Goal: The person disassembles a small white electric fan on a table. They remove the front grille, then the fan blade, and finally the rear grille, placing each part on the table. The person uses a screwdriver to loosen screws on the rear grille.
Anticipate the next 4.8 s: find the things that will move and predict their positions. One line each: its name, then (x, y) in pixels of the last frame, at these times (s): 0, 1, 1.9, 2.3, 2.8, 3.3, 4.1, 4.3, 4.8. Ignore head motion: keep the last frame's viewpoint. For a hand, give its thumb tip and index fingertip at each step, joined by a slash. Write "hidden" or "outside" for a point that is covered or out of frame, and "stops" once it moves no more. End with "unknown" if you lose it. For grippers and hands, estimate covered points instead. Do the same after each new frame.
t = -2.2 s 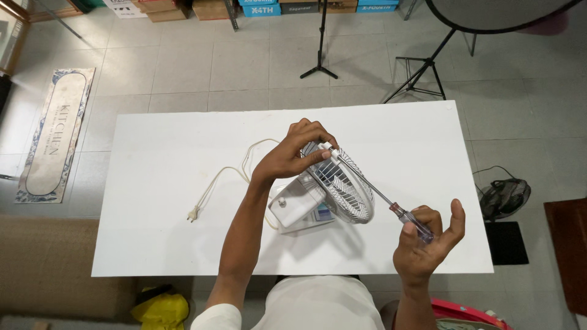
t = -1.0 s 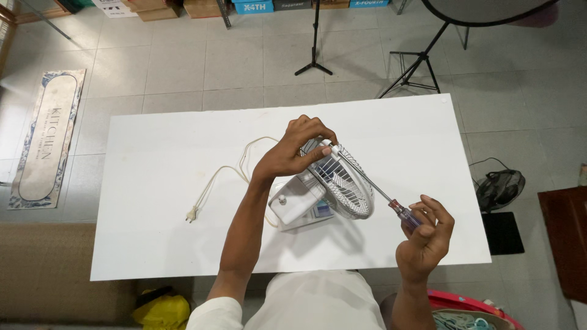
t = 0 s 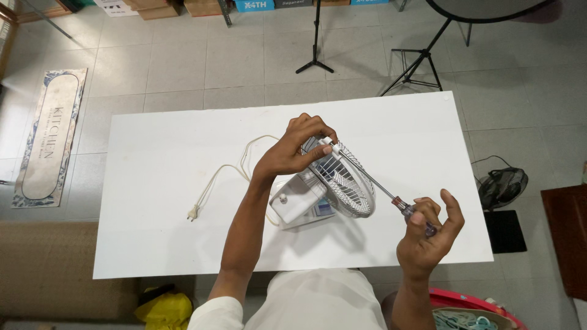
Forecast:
left hand: (334, 153)/(334, 145) (330, 150)/(324, 145) (332, 145)/(322, 141) (332, 144)/(323, 141) (330, 144)/(321, 141) (331, 145)/(322, 142) (331, 146)/(322, 142) (331, 147)/(322, 144) (323, 140)/(318, 138)
right hand: (417, 214)/(443, 196) (406, 217)/(439, 200) (413, 219)/(428, 201) (410, 214)/(435, 196) (418, 211)/(428, 197) (431, 214)/(430, 194) (425, 222)/(424, 197) (420, 214)/(431, 199) (411, 217)/(435, 201)

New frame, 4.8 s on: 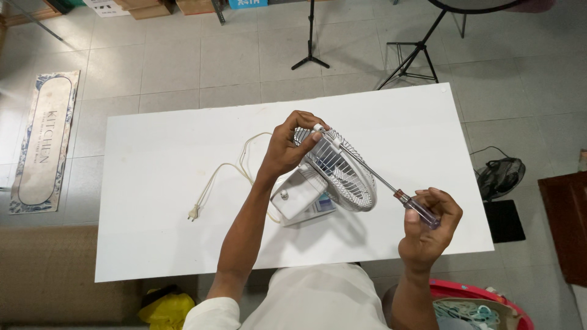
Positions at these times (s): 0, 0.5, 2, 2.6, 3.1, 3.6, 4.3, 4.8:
purple-handled screwdriver: (396, 192) (407, 197) (379, 193) (389, 193) (391, 193) (391, 191) (387, 194) (373, 181)
round wire front grille: (357, 171) (357, 171) (357, 171) (357, 171) (351, 171) (350, 169) (346, 170) (339, 173)
white plastic grille rim band: (350, 160) (355, 168) (365, 181) (387, 180) (391, 177) (396, 173) (391, 173) (379, 163)
left hand: (321, 135)/(316, 133) (318, 133)/(316, 130) (324, 142)/(323, 139) (324, 139)/(322, 137) (322, 133)/(325, 134) (319, 129)/(322, 133) (318, 111)/(319, 131) (316, 107)/(316, 127)
right hand: (411, 210)/(435, 193) (434, 211)/(438, 199) (362, 219)/(374, 181) (379, 203)/(375, 183) (379, 195)/(372, 182) (373, 202)/(379, 205) (365, 204)/(382, 206) (353, 206)/(358, 183)

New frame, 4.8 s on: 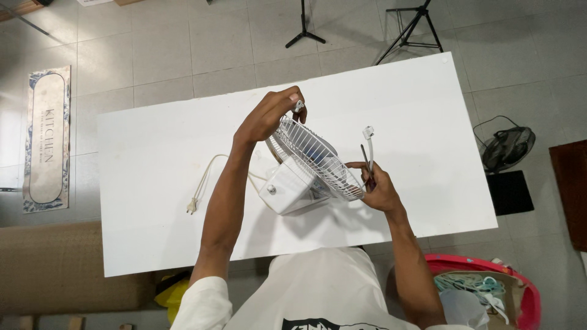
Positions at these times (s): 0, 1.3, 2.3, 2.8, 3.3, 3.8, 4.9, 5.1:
purple-handled screwdriver: (367, 165) (389, 157) (453, 159) (464, 162) (459, 162) (452, 161) (438, 159) (434, 157)
round wire front grille: (327, 161) (329, 151) (387, 135) (401, 139) (401, 144) (398, 146) (401, 149) (403, 150)
white plastic grille rim band: (370, 147) (270, 148) (340, 174) (349, 174) (357, 179) (373, 187) (386, 206) (385, 220)
left hand: (295, 94)/(298, 115) (266, 84)/(273, 89) (343, 61)/(344, 58) (354, 56)/(351, 52) (380, 63)/(376, 64) (396, 75)/(395, 72) (399, 116)/(403, 110) (393, 127)/(395, 119)
right hand: (347, 192)/(352, 167) (369, 163)/(372, 161) (425, 160)/(432, 172) (437, 164)/(444, 175) (433, 166)/(439, 172) (433, 163)/(437, 166) (430, 165)/(433, 170) (431, 163)/(435, 171)

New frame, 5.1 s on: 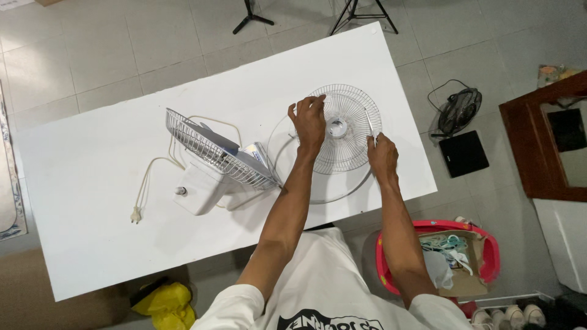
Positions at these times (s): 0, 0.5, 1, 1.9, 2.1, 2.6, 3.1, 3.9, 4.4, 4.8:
purple-handled screwdriver: (371, 130) (375, 103) (391, 90) (372, 81) (360, 89) (346, 98) (340, 99) stops
white plastic grille rim band: (332, 200) (334, 207) (344, 209) (343, 211) (341, 212) (339, 215) (341, 222) (349, 241) (335, 218) (335, 219)
left hand: (322, 106)/(323, 97) (294, 108)/(292, 100) (281, 119)/(280, 112) (282, 136)/(276, 128) (281, 138)/(279, 131) (278, 137)/(277, 133) (287, 149)/(281, 139) (320, 155)/(323, 152) (338, 162)/(341, 158) (338, 161)/(340, 156)
right hand: (369, 137)/(375, 144) (381, 139)/(388, 137) (395, 135)/(407, 135) (395, 141)/(401, 130) (386, 147)/(391, 134) (382, 153)/(384, 141) (394, 153)/(398, 143) (398, 153)/(395, 156) (361, 131)/(347, 137) (352, 132)/(336, 139)

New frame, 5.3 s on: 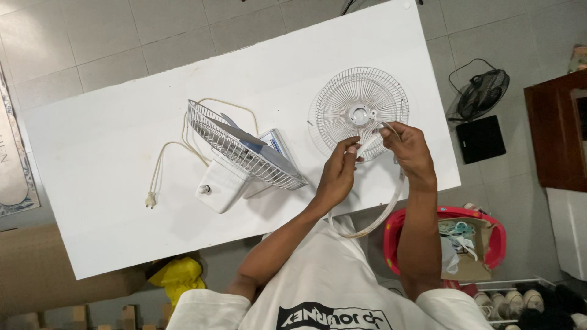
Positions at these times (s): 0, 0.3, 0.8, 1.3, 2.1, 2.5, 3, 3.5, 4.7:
white plastic grille rim band: (360, 233) (373, 228) (419, 197) (419, 197) (369, 201) (360, 184) (358, 179) (356, 177) (340, 189)
left hand: (354, 149)/(358, 139) (356, 136)/(369, 133) (353, 145)/(357, 139) (354, 149)/(359, 139) (325, 140)/(323, 127) (306, 131)/(300, 121) (301, 131)/(293, 121) (304, 139)/(290, 129) (286, 212)/(284, 203)
right hand: (383, 130)/(377, 134) (380, 138)/(387, 130) (359, 151)/(366, 137) (361, 151)/(367, 139) (378, 93)/(381, 110) (407, 93)/(408, 91) (417, 104)/(416, 99) (417, 99)/(413, 118) (338, 126)/(334, 115)

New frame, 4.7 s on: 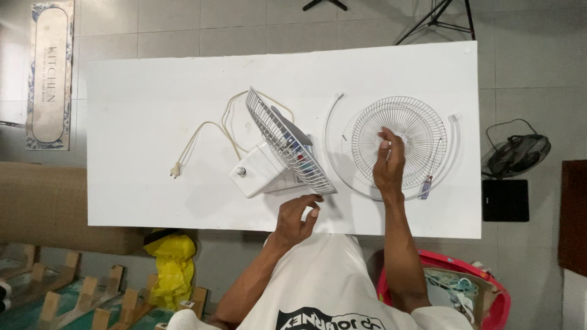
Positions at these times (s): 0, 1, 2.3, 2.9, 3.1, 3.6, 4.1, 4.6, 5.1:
small white electric fan: (277, 158) (279, 155) (232, 167) (234, 158) (227, 150) (212, 132) (233, 146) (246, 161) (252, 172)
left hand: (317, 209)/(316, 201) (268, 181)/(231, 159) (177, 171)/(194, 145) (178, 149)/(201, 128) (173, 139)/(199, 123) (170, 126)/(199, 114) (176, 132)/(204, 118) (189, 154)/(212, 133) (196, 165)/(219, 141)
right hand: (386, 141)/(382, 131) (303, 153)/(293, 152) (258, 186)/(253, 169) (246, 185)/(248, 165) (230, 190)/(229, 177) (206, 193)/(205, 162) (231, 170)/(221, 148) (261, 179)/(259, 155) (267, 184)/(272, 168)

